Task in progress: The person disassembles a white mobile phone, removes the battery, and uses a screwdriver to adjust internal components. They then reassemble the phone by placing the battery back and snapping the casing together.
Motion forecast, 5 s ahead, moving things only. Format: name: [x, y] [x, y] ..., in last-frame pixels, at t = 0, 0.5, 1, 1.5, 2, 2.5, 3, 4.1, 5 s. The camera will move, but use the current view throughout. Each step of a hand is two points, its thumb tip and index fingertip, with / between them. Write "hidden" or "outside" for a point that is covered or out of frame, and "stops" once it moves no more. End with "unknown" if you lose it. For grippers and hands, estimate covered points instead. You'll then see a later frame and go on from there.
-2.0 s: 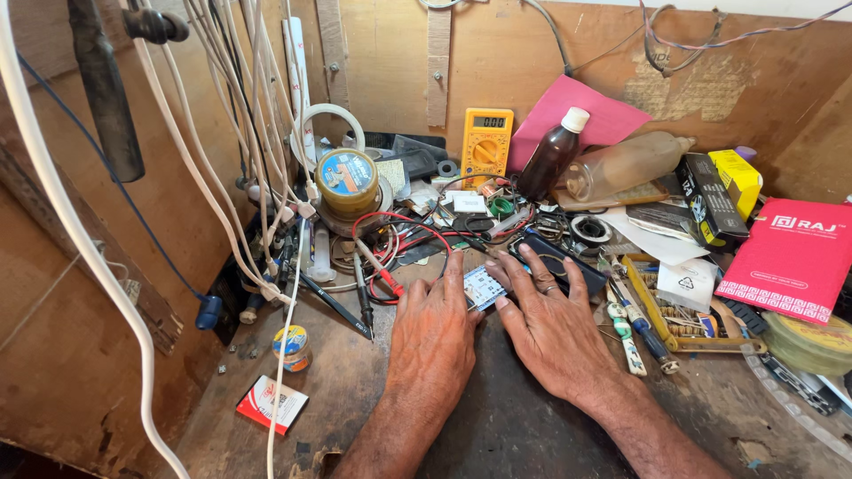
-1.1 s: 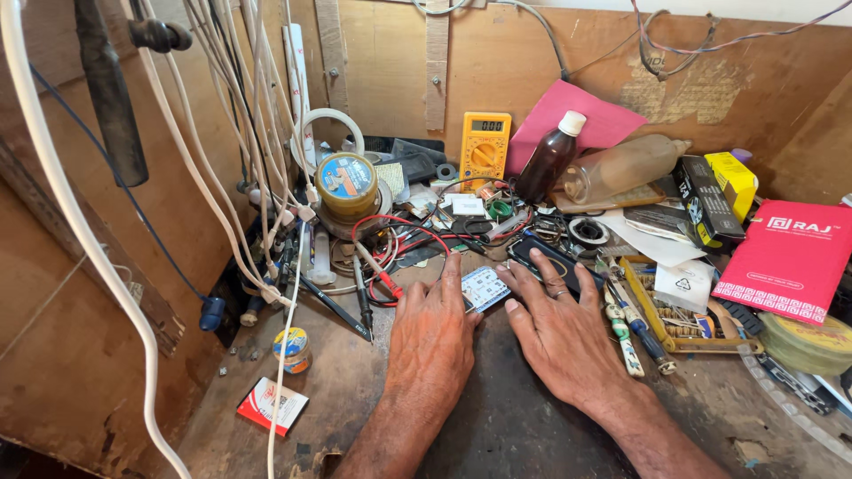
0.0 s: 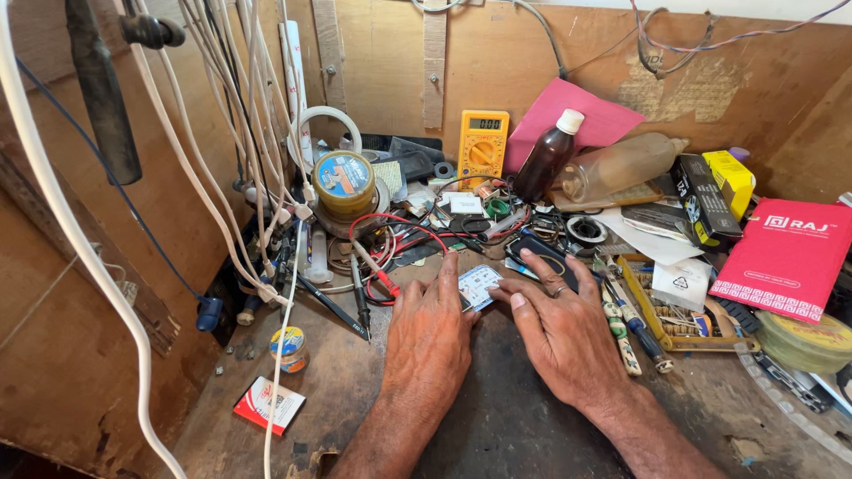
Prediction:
white mobile phone body: [471, 291] [471, 293] [472, 292] [472, 293] [483, 301] [495, 301] [509, 291] stops
left hand: [474, 321]/[447, 252] [473, 321]/[446, 253] [474, 321]/[444, 253] [475, 321]/[444, 251] [474, 326]/[461, 246] [474, 314]/[446, 235] [449, 297]/[445, 271] [480, 297]/[457, 317] [464, 302]/[459, 286]
right hand: [520, 300]/[499, 289] [527, 292]/[511, 281] [542, 281]/[530, 272] [543, 282]/[530, 273] [494, 325]/[501, 258] [500, 326]/[508, 272] [511, 314]/[530, 261] [577, 249]/[596, 230] [543, 305]/[541, 283]

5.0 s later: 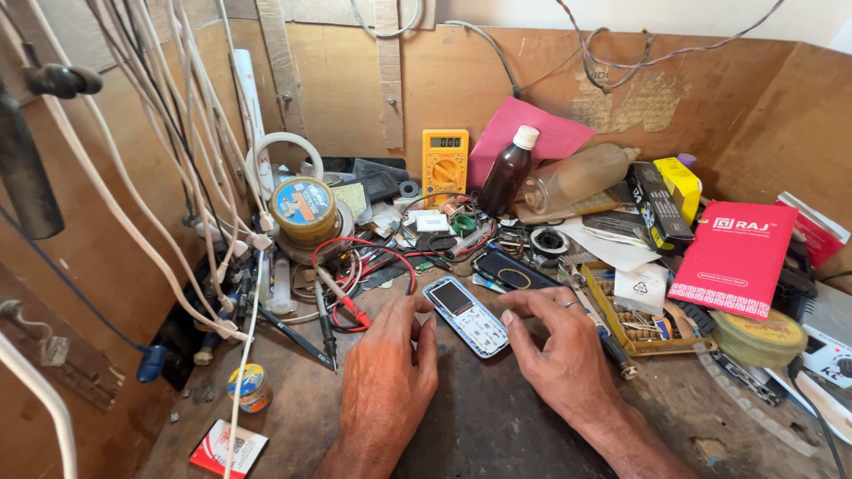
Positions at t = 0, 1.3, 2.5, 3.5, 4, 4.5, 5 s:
black phone cover with gold ring: [516, 278] [519, 279] [610, 301] [629, 317] stops
left hand: [429, 325]/[423, 309] [451, 310]/[445, 299] [449, 308]/[441, 300] [443, 300]/[437, 291] stops
right hand: [509, 322]/[506, 299] [539, 308]/[545, 304] [626, 338]/[637, 331] [536, 319]/[539, 293] [540, 312]/[544, 301] [540, 309]/[547, 285] [527, 317]/[539, 276]

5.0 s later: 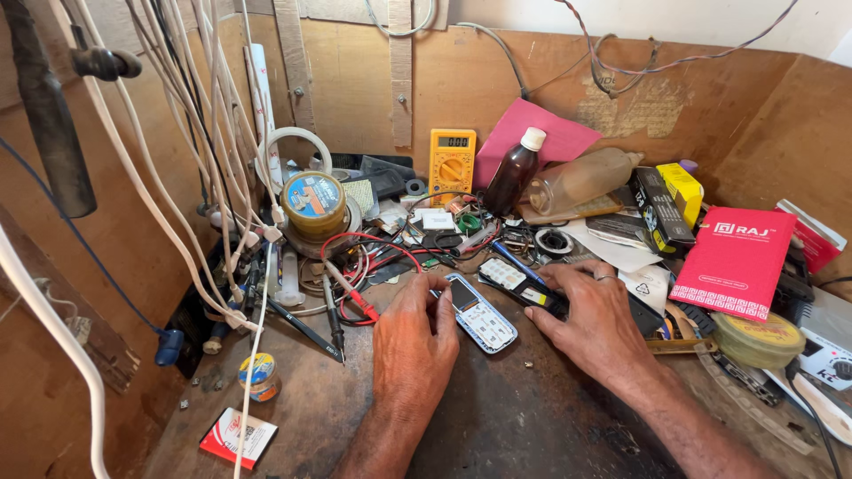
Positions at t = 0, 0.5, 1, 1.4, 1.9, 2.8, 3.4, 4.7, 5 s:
black phone front casing with keypad: [520, 286] [525, 283] [502, 291] [504, 294] [478, 268] [496, 267] [512, 288] [463, 298] [463, 296]
left hand: [448, 291]/[442, 288] [445, 292]/[442, 284] [477, 318]/[460, 244] [500, 327]/[472, 259] [474, 294]/[436, 250] [477, 298]/[446, 261] [404, 262]/[411, 267] [405, 265]/[409, 269] [419, 278]/[415, 264]
right hand: [530, 313]/[543, 274] [533, 311]/[554, 260] [522, 326]/[538, 253] [535, 320]/[541, 243] [495, 295]/[498, 260] [501, 282]/[494, 261] [517, 293]/[511, 298] [464, 316]/[479, 282] [466, 323]/[491, 256]

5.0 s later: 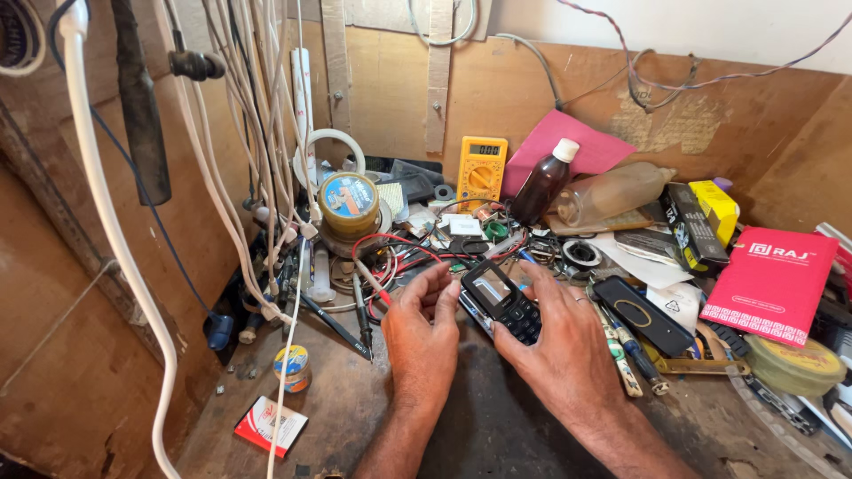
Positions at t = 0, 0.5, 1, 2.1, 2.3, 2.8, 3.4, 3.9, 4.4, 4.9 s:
white mobile phone body: [479, 313] [479, 313] [479, 313] [479, 313] [479, 313] [479, 313] [479, 313] [487, 312] [494, 311] [500, 310]
left hand: [453, 282]/[449, 268] [480, 297]/[455, 278] [451, 285]/[448, 274] [480, 305]/[468, 279] [478, 303]/[468, 280] [471, 298]/[461, 279] [415, 269]/[422, 269] [418, 270]/[428, 274] [419, 270]/[431, 274] [428, 276]/[435, 275]
right hand: [498, 330]/[527, 265] [492, 325]/[530, 265] [495, 319]/[536, 268] [504, 262]/[513, 271] [532, 265]/[533, 276] [483, 335]/[513, 290] [500, 330]/[519, 286] [491, 335]/[510, 296] [485, 335]/[501, 298] [502, 324]/[509, 299]

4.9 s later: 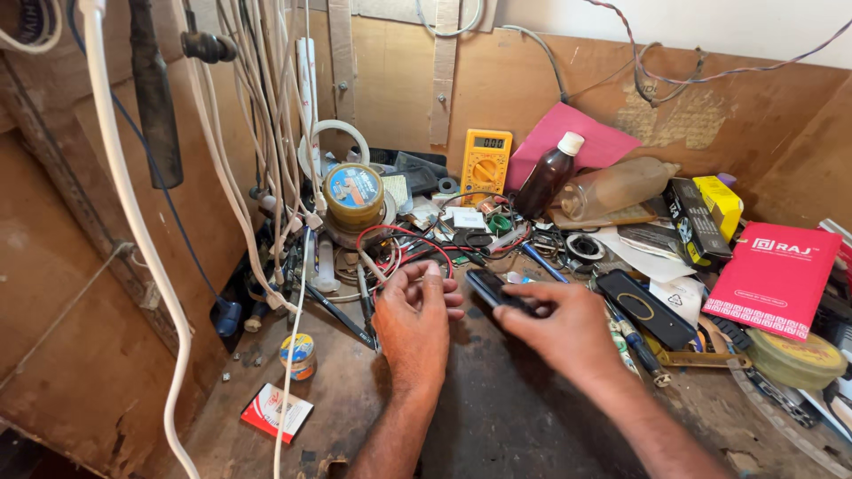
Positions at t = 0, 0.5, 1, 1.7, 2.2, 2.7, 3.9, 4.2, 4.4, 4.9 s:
white mobile phone body: [507, 298] [546, 287] [533, 303] [512, 300] [508, 300] [521, 303] [517, 313] [512, 316] [528, 294] [525, 299]
left hand: [433, 267]/[439, 267] [453, 274]/[454, 263] [485, 283]/[491, 267] [492, 300]/[491, 278] [485, 301]/[484, 279] [479, 293]/[479, 275] [488, 311]/[486, 291] [494, 307]/[488, 284] [492, 291]/[481, 271] [495, 294]/[489, 272]
right hand: [505, 316]/[512, 292] [567, 278]/[545, 285] [551, 292]/[530, 301] [518, 300]/[521, 280] [504, 302]/[508, 283] [533, 291]/[537, 255] [513, 310]/[515, 292] [510, 305]/[511, 291] [527, 282]/[525, 275] [510, 283]/[514, 268]

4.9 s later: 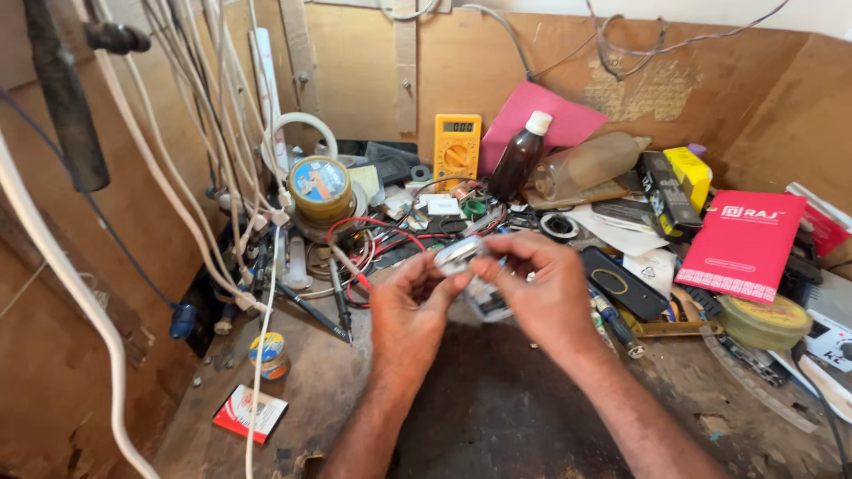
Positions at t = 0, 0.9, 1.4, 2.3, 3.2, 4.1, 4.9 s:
white mobile phone body: [477, 277] [485, 294] [479, 284] [479, 286] [449, 326] [452, 328] [469, 326]
left hand: [464, 276]/[457, 255] [460, 291]/[463, 276] [445, 288]/[456, 266] [467, 296]/[462, 270] [442, 294]/[433, 275] [450, 291]/[447, 280] [485, 289]/[487, 285]
right hand: [477, 264]/[481, 249] [493, 295]/[499, 274] [492, 290]/[498, 254] [520, 270]/[513, 256] [517, 283]/[522, 278] [469, 255]/[484, 256] [498, 256]/[495, 259]

